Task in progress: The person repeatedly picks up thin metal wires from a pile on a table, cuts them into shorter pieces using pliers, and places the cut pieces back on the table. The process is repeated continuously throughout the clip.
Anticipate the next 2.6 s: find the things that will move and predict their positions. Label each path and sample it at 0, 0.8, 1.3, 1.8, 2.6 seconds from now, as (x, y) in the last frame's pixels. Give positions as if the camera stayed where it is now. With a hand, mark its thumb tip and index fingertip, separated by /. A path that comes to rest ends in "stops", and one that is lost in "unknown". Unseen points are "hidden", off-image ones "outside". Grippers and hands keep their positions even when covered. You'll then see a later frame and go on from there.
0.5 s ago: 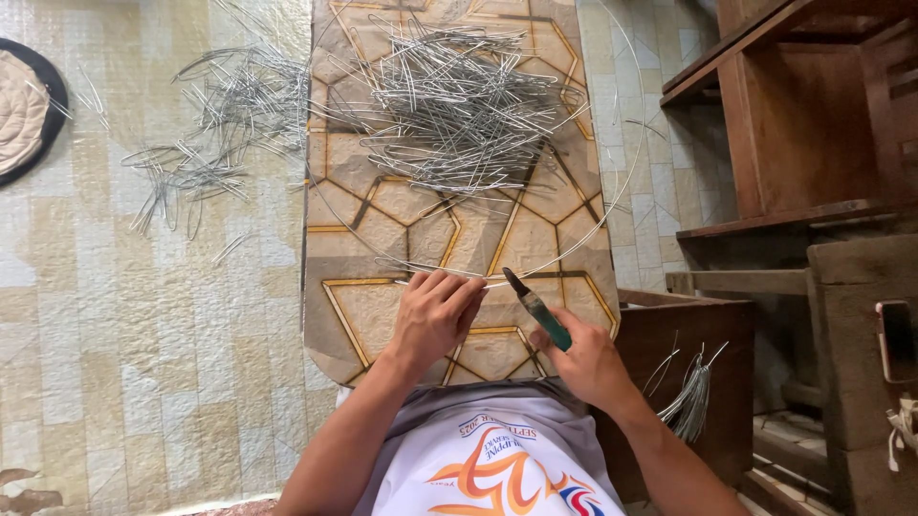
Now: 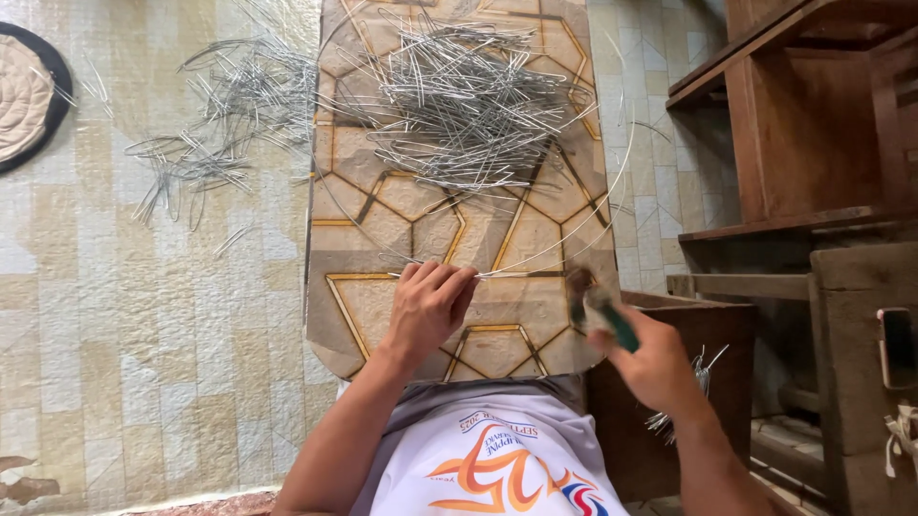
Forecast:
green-handled pliers: (597, 304) (664, 289) (693, 273) (647, 292) (525, 343)
right hand: (586, 333)/(595, 316) (640, 314)/(631, 325) (665, 294)/(658, 303) (627, 316)/(634, 317) (539, 275)/(538, 253)

